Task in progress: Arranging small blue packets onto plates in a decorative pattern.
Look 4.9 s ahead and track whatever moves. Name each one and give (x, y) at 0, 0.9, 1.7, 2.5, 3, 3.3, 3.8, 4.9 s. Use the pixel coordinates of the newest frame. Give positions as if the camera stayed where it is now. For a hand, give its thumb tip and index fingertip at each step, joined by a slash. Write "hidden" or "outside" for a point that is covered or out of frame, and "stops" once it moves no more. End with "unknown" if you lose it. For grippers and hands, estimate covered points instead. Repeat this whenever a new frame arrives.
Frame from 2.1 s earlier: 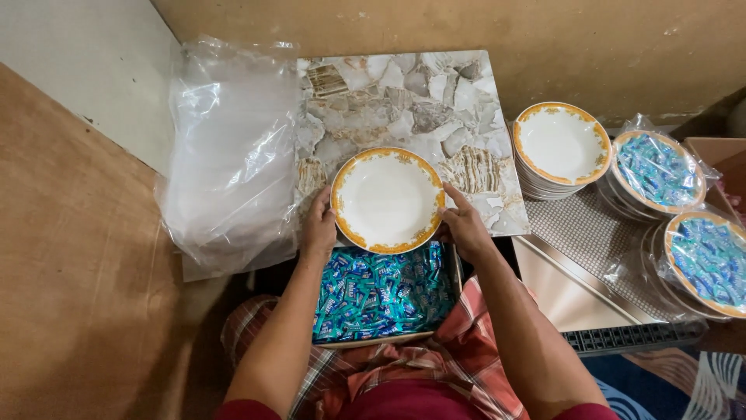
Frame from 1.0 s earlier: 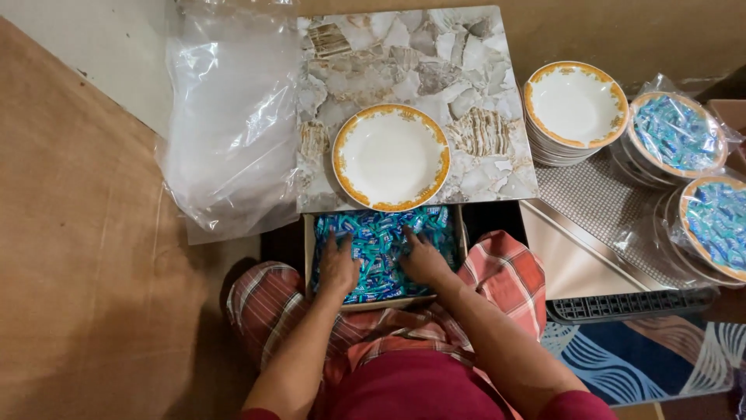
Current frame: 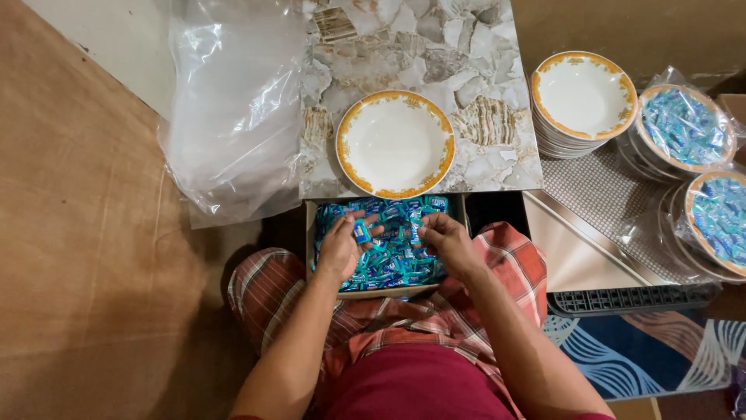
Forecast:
blue candy packet: (361, 231) (365, 208) (389, 148) stops
blue candy packet: (416, 229) (430, 205) (404, 162) stops
blue candy packet: hidden hidden hidden (357, 229) (376, 192) (375, 161) (385, 163) (385, 163)
blue candy packet: hidden hidden hidden (421, 231) (431, 190) (403, 175) (391, 175) (391, 175)
left hand: (348, 218)/(360, 212) (371, 214)/(357, 207) (372, 278)/(365, 255) (357, 232)/(356, 225) (372, 200)/(371, 196) (382, 187)/(377, 181) (375, 269)/(377, 253) (359, 212)/(362, 209)
right hand: (418, 230)/(420, 225) (431, 210)/(431, 201) (409, 270)/(409, 254) (424, 229)/(428, 235) (440, 195)/(443, 196) (419, 192)/(424, 187) (408, 269)/(407, 256) (431, 206)/(434, 201)

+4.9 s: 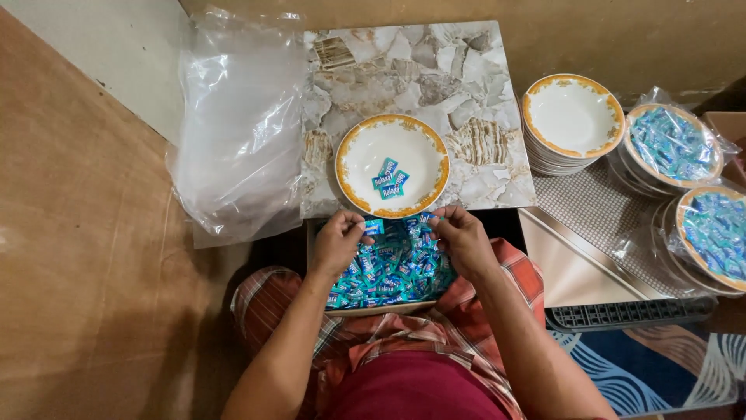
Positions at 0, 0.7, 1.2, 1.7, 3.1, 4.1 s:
blue candy packet: (373, 228) (369, 158) stops
blue candy packet: (427, 219) (396, 192) (396, 192) (396, 192) hidden hidden
blue candy packet: hidden hidden hidden (358, 243) (387, 190) (397, 194)
blue candy packet: hidden hidden hidden (421, 251) (406, 192) (414, 185)
left hand: (361, 226)/(364, 223) (385, 234)/(381, 236) (369, 274)/(370, 269) (358, 251)/(357, 239) (382, 199)/(380, 196) (362, 276)/(356, 254)
right hand: (431, 220)/(434, 215) (431, 233)/(432, 230) (414, 276)/(410, 265) (422, 265)/(421, 251) (408, 202)/(406, 191) (414, 253)/(415, 253)

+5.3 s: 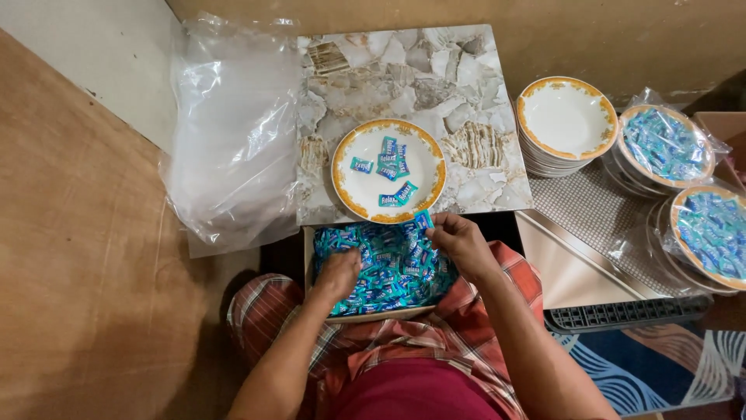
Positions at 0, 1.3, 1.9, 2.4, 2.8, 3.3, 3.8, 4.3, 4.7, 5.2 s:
blue candy packet: (423, 222) (404, 197) (404, 197) (404, 197) hidden hidden hidden hidden hidden hidden
blue candy packet: hidden hidden (367, 258) (370, 220) (376, 174) (378, 181) (378, 181) (378, 181) (378, 181) hidden
blue candy packet: hidden hidden hidden (426, 217) (407, 177) (391, 177) (391, 177) (391, 177) (391, 177) hidden
blue candy packet: hidden hidden hidden hidden hidden hidden hidden (373, 227) (375, 214) (366, 186)
blue candy packet: hidden hidden hidden hidden hidden hidden hidden (422, 224) (429, 212) (413, 182)
left hand: (358, 267)/(358, 268) (372, 269)/(362, 252) (367, 260)/(366, 257) (364, 224)/(366, 212) (370, 182)/(375, 172) (366, 272)/(363, 259) (361, 273)/(366, 274) (368, 234)/(364, 236) (367, 219)/(368, 225) (347, 188)/(355, 207)
right hand: (425, 231)/(425, 223) (414, 267)/(415, 260) (417, 266)/(420, 266) (431, 223)/(428, 216) (414, 198)/(410, 177) (413, 266)/(411, 261) (406, 281)/(406, 280) (425, 229)/(420, 231) (436, 208)/(432, 208) (443, 189)/(451, 181)

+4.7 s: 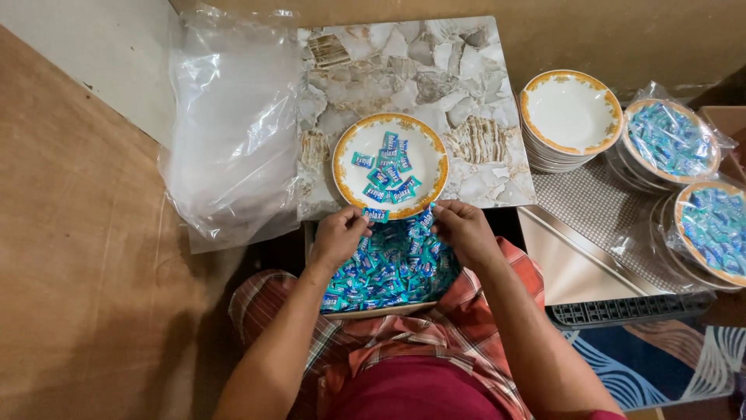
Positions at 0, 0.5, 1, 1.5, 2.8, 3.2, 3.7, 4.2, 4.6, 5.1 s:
blue candy packet: (375, 215) (367, 186) (367, 186) (367, 186) hidden hidden hidden hidden hidden hidden
blue candy packet: (430, 213) (415, 183) (415, 183) (415, 183) hidden hidden hidden hidden hidden hidden
blue candy packet: hidden hidden hidden hidden hidden hidden (372, 229) (370, 195) hidden hidden
blue candy packet: hidden hidden hidden hidden hidden hidden (416, 232) (421, 199) (419, 184) hidden
left hand: (368, 220)/(369, 226) (348, 189)/(356, 208) (367, 262)/(356, 244) (367, 266)/(375, 260) (364, 275)/(356, 257) (371, 278)/(370, 273) (367, 241)/(366, 242) (371, 204)/(364, 202) (358, 178)/(351, 170) (361, 263)/(354, 247)
right hand: (437, 209)/(433, 209) (445, 190)/(452, 182) (413, 272)/(416, 250) (405, 279)/(412, 279) (416, 271)/(417, 269) (402, 289)/(403, 285) (422, 240)/(423, 243) (427, 206)/(426, 208) (434, 188)/(428, 180) (417, 263)/(420, 259)

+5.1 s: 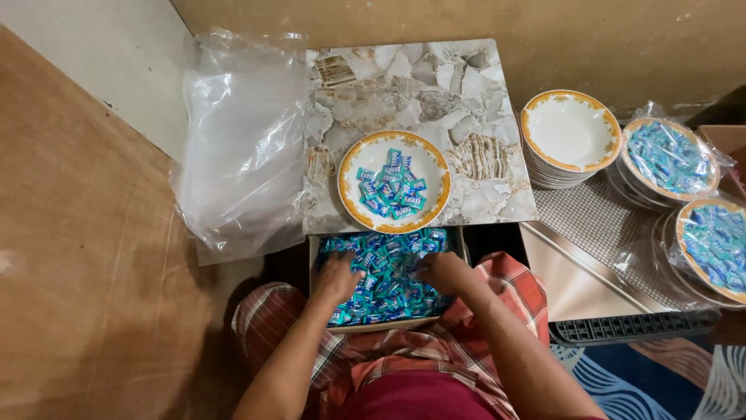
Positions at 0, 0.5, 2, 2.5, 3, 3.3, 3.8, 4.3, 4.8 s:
blue candy packet: hidden hidden hidden hidden hidden (356, 243) (368, 231) (374, 203) hidden
blue candy packet: hidden hidden hidden hidden hidden (418, 247) (430, 235) (410, 207) hidden
left hand: (362, 273)/(354, 257) (366, 284)/(368, 280) (362, 195)/(358, 193) (362, 281)/(357, 263) (360, 266)/(364, 258) (358, 244)/(363, 236) (355, 229)/(362, 223) (372, 206)/(376, 197) (365, 284)/(355, 264)
right hand: (418, 272)/(420, 268) (411, 296)/(409, 289) (425, 210)/(420, 194) (419, 286)/(421, 277) (419, 277)/(426, 278) (423, 257)/(428, 264) (436, 243)/(440, 243) (416, 210)/(419, 208) (408, 284)/(410, 274)

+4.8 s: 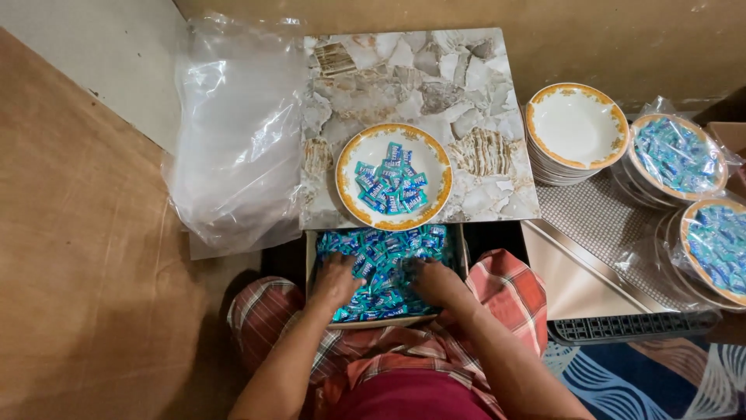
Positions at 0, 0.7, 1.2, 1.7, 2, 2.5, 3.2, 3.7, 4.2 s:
blue candy packet: hidden hidden (358, 225) (374, 200) hidden hidden hidden hidden hidden
blue candy packet: hidden (409, 264) (423, 226) (417, 198) hidden hidden hidden hidden hidden
left hand: (363, 281)/(353, 261) (342, 278)/(346, 276) (348, 226)/(353, 217) (370, 199)/(371, 194) (369, 197)/(367, 195) (366, 197)/(372, 182) (387, 209)/(384, 196) (367, 296)/(360, 274) (355, 278)/(355, 277)
right hand: (407, 283)/(409, 272) (421, 260)/(418, 255) (434, 230)/(436, 223) (425, 206)/(423, 194) (398, 221)/(394, 203) (387, 205)/(382, 180) (417, 206)/(416, 180) (408, 285)/(409, 275) (406, 288)/(409, 287)

